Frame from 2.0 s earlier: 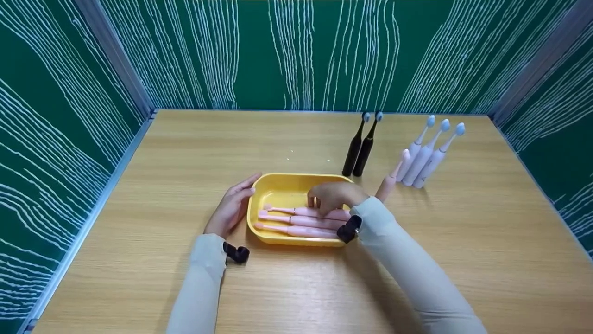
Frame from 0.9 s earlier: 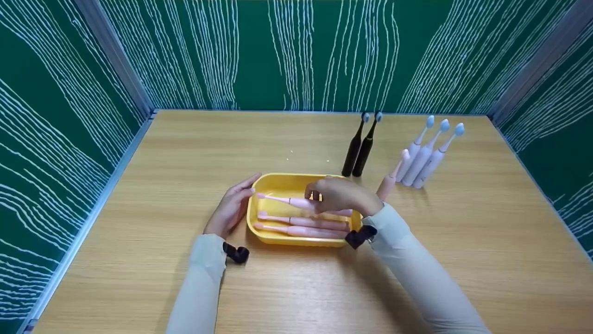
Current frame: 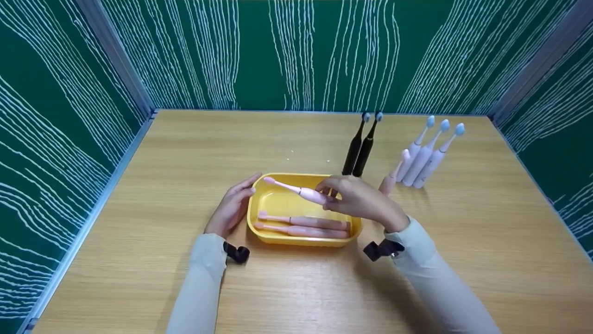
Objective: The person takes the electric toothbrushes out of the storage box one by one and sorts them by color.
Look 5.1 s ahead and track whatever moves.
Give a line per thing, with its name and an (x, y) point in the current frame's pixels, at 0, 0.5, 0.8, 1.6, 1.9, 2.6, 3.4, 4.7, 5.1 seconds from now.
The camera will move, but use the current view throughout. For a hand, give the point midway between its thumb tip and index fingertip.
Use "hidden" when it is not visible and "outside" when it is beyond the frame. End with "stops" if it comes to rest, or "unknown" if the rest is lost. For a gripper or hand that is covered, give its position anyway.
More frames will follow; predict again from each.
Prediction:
pink electric toothbrush: (311, 195) (322, 188) (329, 188) (352, 185) (363, 185) (387, 188) (407, 183) stops
right hand: (331, 200) (341, 196) (346, 197) (368, 194) (377, 195) (397, 194) (415, 191) (410, 188) (409, 189)

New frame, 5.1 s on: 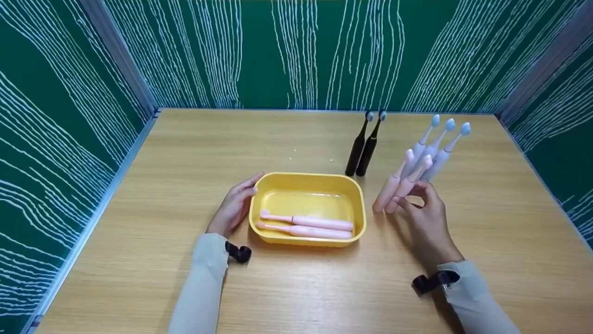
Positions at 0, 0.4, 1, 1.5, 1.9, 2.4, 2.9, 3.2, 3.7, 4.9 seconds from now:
right hand: (413, 189) (414, 188) (413, 186) (413, 187) (416, 186) (430, 181) (419, 185) (401, 186) (378, 186) (332, 200)

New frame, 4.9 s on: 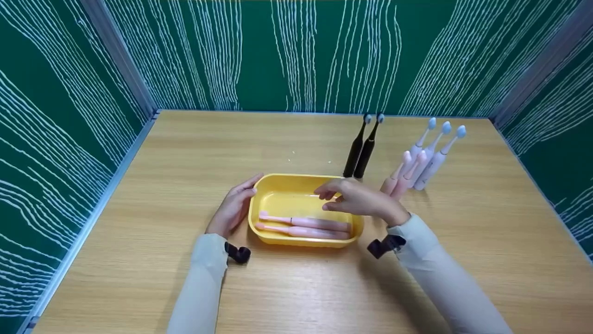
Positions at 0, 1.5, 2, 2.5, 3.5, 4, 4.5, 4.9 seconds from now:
pink electric toothbrush: (305, 222) (305, 222) (305, 222) (308, 222) (308, 222) (307, 216) (307, 210) (310, 204)
right hand: (331, 200) (324, 218) (326, 222) (328, 223) (329, 223) (325, 218) (325, 211) (328, 207)

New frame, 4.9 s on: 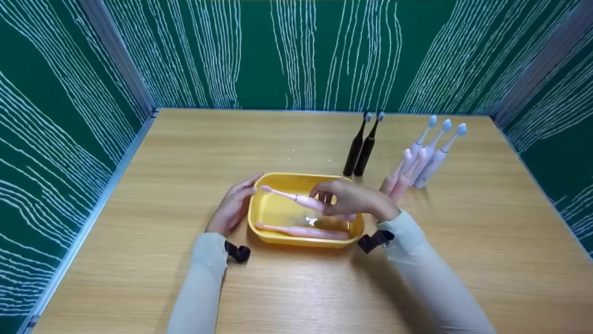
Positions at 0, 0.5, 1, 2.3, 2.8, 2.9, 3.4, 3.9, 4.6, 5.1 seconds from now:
pink electric toothbrush: (309, 202) (316, 195) (325, 189) (369, 184) (388, 188) (391, 188) (406, 187) (416, 187) stops
right hand: (328, 205) (335, 200) (343, 196) (384, 194) (397, 195) (400, 195) (416, 195) (423, 194) stops

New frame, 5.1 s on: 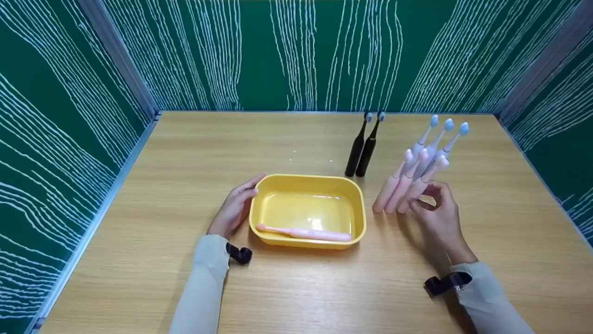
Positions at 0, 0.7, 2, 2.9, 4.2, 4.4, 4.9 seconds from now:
right hand: (427, 191) (426, 190) (425, 189) (428, 186) (439, 185) (435, 185) (410, 195)

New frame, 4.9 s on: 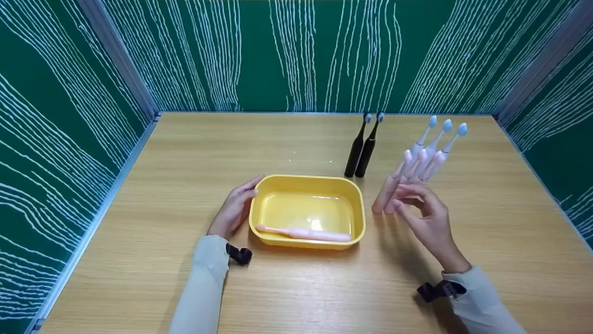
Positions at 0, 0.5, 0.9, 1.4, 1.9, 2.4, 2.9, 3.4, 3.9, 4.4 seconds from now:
right hand: (409, 196) (386, 199) (367, 203) (343, 215) (335, 224) (328, 223) (324, 226) (323, 230) stops

